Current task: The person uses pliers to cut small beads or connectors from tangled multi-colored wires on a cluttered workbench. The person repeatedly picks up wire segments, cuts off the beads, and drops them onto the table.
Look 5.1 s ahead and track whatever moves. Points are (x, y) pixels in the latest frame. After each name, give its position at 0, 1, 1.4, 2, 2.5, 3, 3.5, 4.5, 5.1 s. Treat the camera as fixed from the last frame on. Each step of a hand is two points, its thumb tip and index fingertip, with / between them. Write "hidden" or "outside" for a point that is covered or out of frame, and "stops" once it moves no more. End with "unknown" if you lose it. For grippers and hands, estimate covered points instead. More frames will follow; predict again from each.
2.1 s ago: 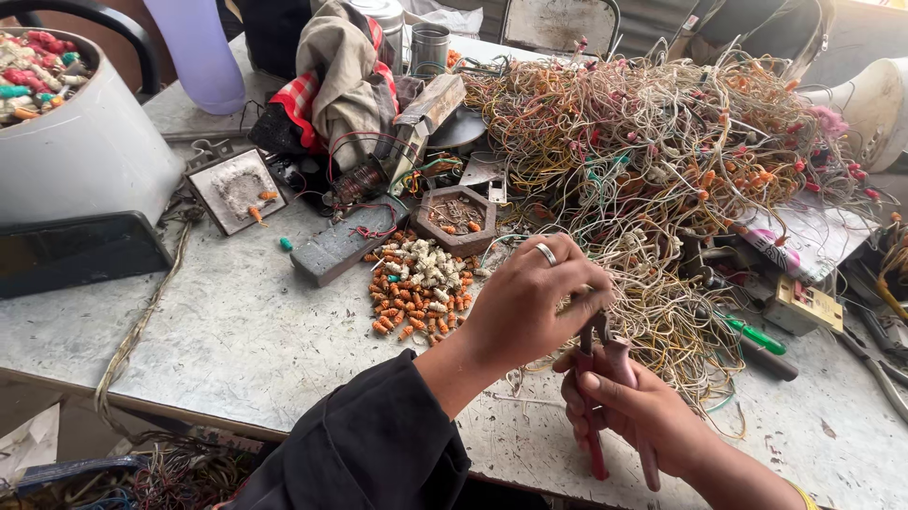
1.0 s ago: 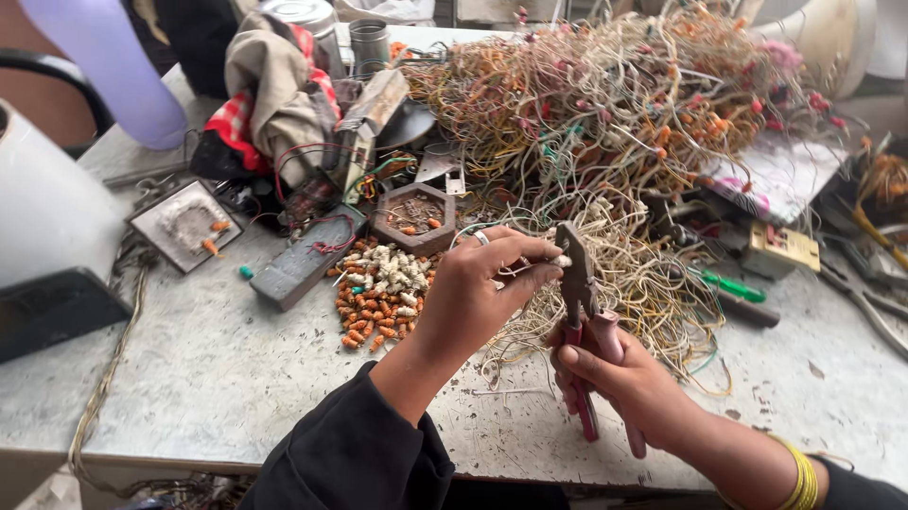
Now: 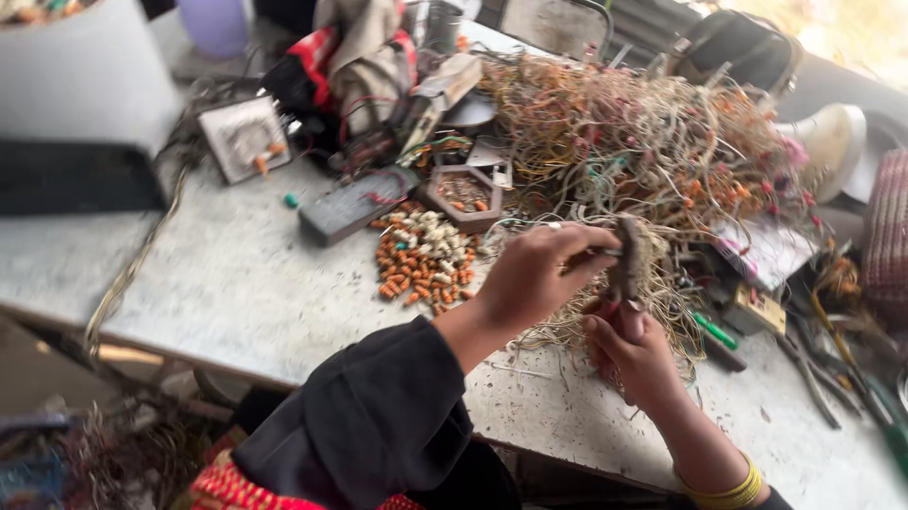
red-handled pliers: (630, 302) (663, 284) (643, 291) (633, 290) (647, 281) (600, 267) (605, 284) (595, 295) (592, 296)
small white bead connector: hidden hidden hidden (633, 214) (616, 235) (601, 252) (599, 261) (594, 280) (591, 281)
left hand: (609, 261)/(615, 242) (471, 220)/(463, 215) (544, 258)/(540, 213) (615, 226)/(627, 220) (582, 215)/(587, 194) (536, 243)/(554, 244) (522, 243)/(530, 245) (515, 248)/(520, 235) (514, 243)/(520, 238)
right hand: (588, 322)/(584, 315) (638, 299)/(624, 297) (623, 301)/(616, 306) (624, 308)/(616, 294) (638, 291)/(631, 277) (610, 270)/(588, 267) (613, 284)/(584, 279) (603, 295)/(575, 290) (601, 298)/(574, 295)

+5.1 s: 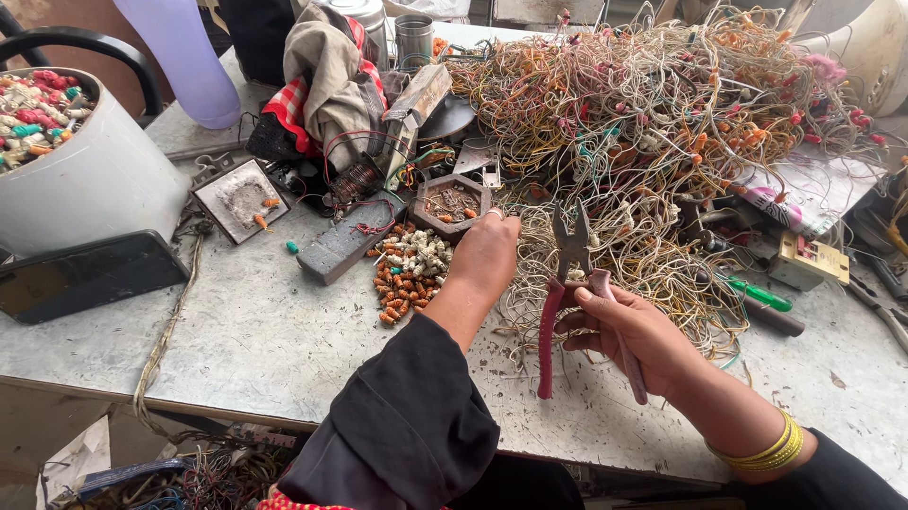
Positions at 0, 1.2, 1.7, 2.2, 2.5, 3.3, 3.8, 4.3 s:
red-handled pliers: (577, 289) (581, 294) (594, 291) (603, 291) (605, 287) (584, 303) (594, 304) (583, 304)
small white bead connector: hidden (569, 213) (587, 225) (578, 226) (544, 201) (580, 231) (594, 233) hidden
left hand: (504, 240)/(509, 234) (561, 217)/(563, 204) (579, 230)/(586, 215) (589, 234)/(588, 215) (543, 202)/(543, 198) (579, 231)/(575, 220) (589, 240)/(589, 221) (551, 190)/(549, 181)
right hand: (585, 290)/(560, 289) (589, 295)/(563, 287) (596, 294)/(570, 274) (586, 295)/(587, 297) (598, 298)/(589, 278) (582, 307)/(567, 284) (598, 298)/(578, 269) (569, 307)/(555, 305)

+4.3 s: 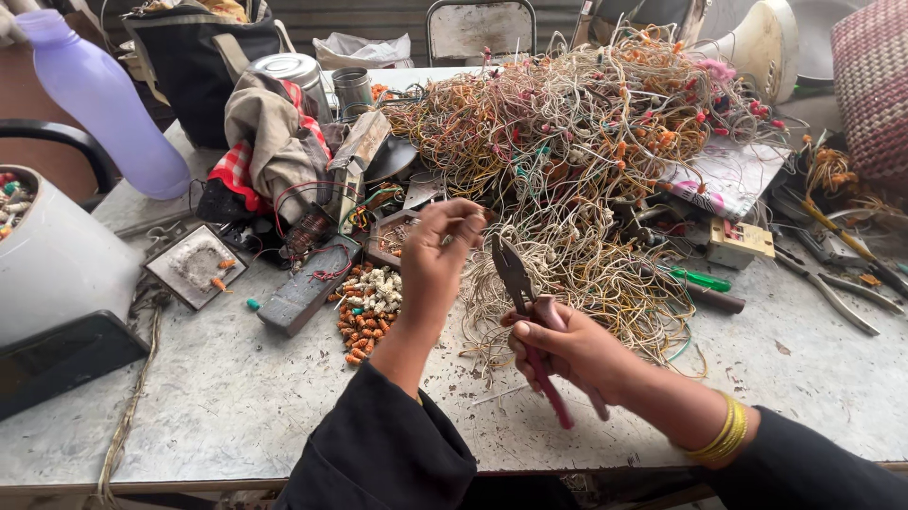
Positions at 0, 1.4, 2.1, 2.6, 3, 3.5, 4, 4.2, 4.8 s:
red-handled pliers: (533, 319) (506, 368) (523, 326) (534, 318) (535, 319) (537, 322) (535, 322) (540, 318) (551, 313)
small white bead connector: hidden hidden (488, 239) (508, 249) (508, 250) (508, 252) (507, 257) (513, 260) (526, 270)
left hand: (483, 218)/(481, 209) (506, 266)/(512, 257) (485, 239)/(481, 235) (504, 249)/(502, 241) (503, 247)/(505, 239) (501, 248)/(504, 244) (504, 251)/(504, 247) (507, 256)/(510, 250) (526, 273)/(522, 251)
right hand: (521, 324)/(509, 323) (512, 382)/(481, 356) (527, 324)/(502, 308) (536, 323)/(518, 304) (539, 322)/(514, 297) (541, 322)/(512, 295) (540, 324)/(513, 296) (545, 317)/(519, 293) (539, 319)/(529, 300)

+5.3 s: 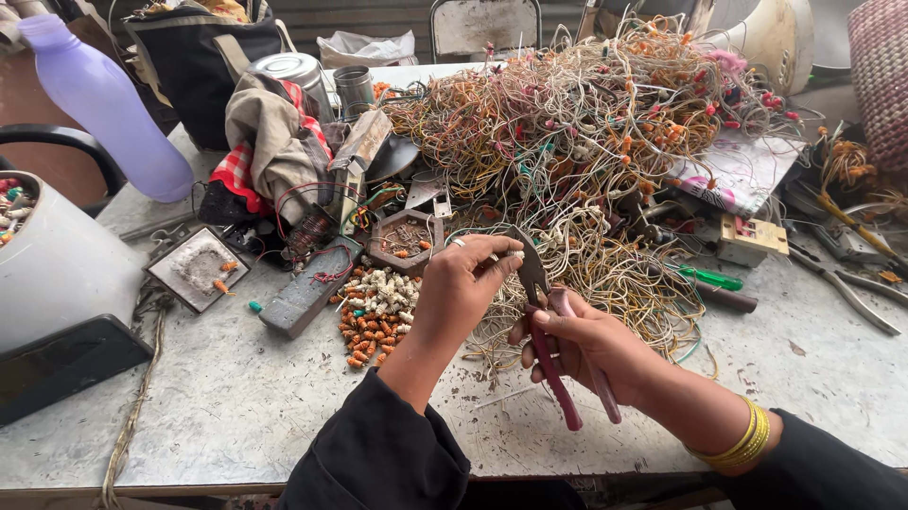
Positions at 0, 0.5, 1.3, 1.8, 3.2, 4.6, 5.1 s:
red-handled pliers: (549, 315) (540, 314) (536, 314) (545, 322) (541, 323) (557, 331) (555, 333)
left hand: (520, 257)/(517, 241) (518, 259)/(513, 244) (515, 251)/(513, 235) (521, 265)/(521, 243) (523, 263)/(523, 240) (537, 269)/(532, 252) (529, 268)/(531, 251)
right hand: (544, 314)/(530, 303) (540, 323)/(523, 298) (539, 326)/(519, 299) (541, 318)/(529, 309) (546, 321)/(527, 293) (535, 322)/(526, 322) (539, 321)/(517, 323)

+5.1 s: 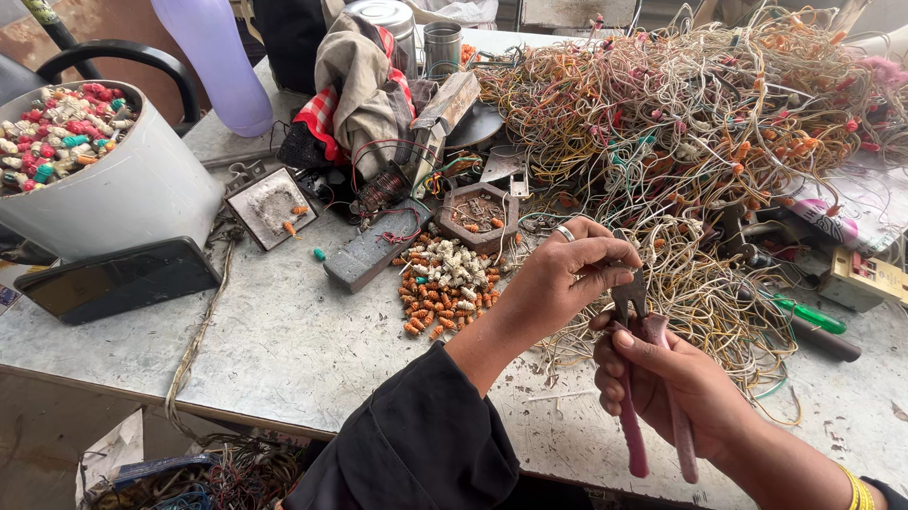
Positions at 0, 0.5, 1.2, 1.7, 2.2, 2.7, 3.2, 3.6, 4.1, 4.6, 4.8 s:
red-handled pliers: (640, 350) (637, 333) (640, 329) (645, 328) (664, 308) (667, 308) (665, 308) (676, 302) (670, 307) (662, 307) (659, 310)
left hand: (629, 276)/(636, 258) (638, 277)/(617, 250) (610, 255)/(603, 254) (507, 187)/(482, 198) (449, 220)/(426, 202) (599, 261)/(602, 244) (581, 244)/(567, 179) (582, 244)/(612, 214) (595, 287)/(609, 280) (582, 269)/(600, 240) (567, 259)/(591, 241)
right hand: (625, 334)/(596, 331) (613, 342)/(617, 325) (619, 340)/(614, 317) (640, 317)/(610, 296) (668, 293)/(638, 280) (669, 291)/(643, 283) (667, 294)/(638, 283) (682, 290)/(654, 284) (676, 293)/(659, 292) (662, 293)/(645, 292) (658, 295)/(635, 289)

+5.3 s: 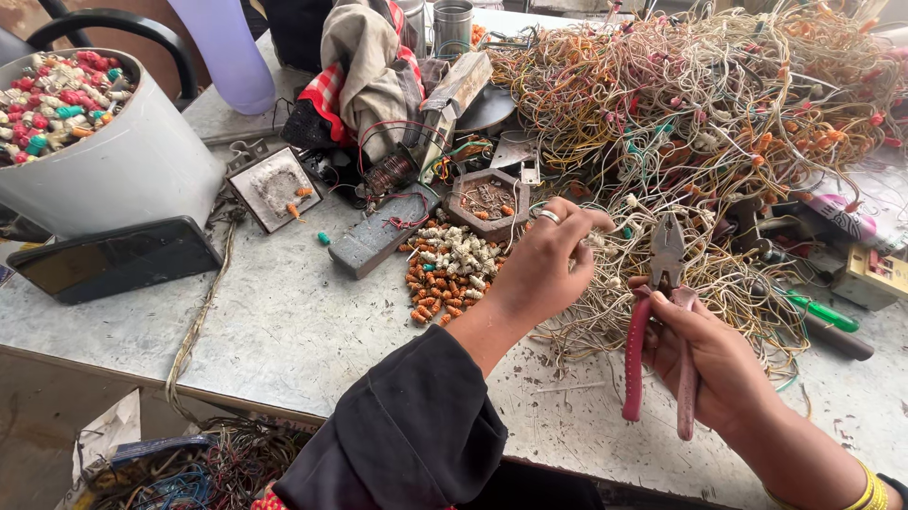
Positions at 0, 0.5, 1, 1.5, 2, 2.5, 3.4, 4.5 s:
red-handled pliers: (664, 307) (650, 312) (632, 320) (615, 332) (616, 332) (634, 331) stops
white bead connector with wire: hidden (630, 204) (630, 211) (581, 205) (620, 245) (634, 255) (581, 205) (644, 245)
left hand: (588, 249)/(606, 226) (595, 230)/(615, 195) (577, 220)/(596, 201) (574, 210)/(578, 195) (616, 251)/(618, 234) (628, 260)/(633, 242) (573, 203)/(581, 195) (633, 252)/(641, 234)
right hand: (665, 296)/(640, 286) (648, 310)/(619, 291) (631, 318)/(605, 297) (626, 327)/(594, 306) (627, 323)/(595, 309) (651, 319)/(608, 291) (630, 330)/(603, 310) (631, 336)/(613, 300)

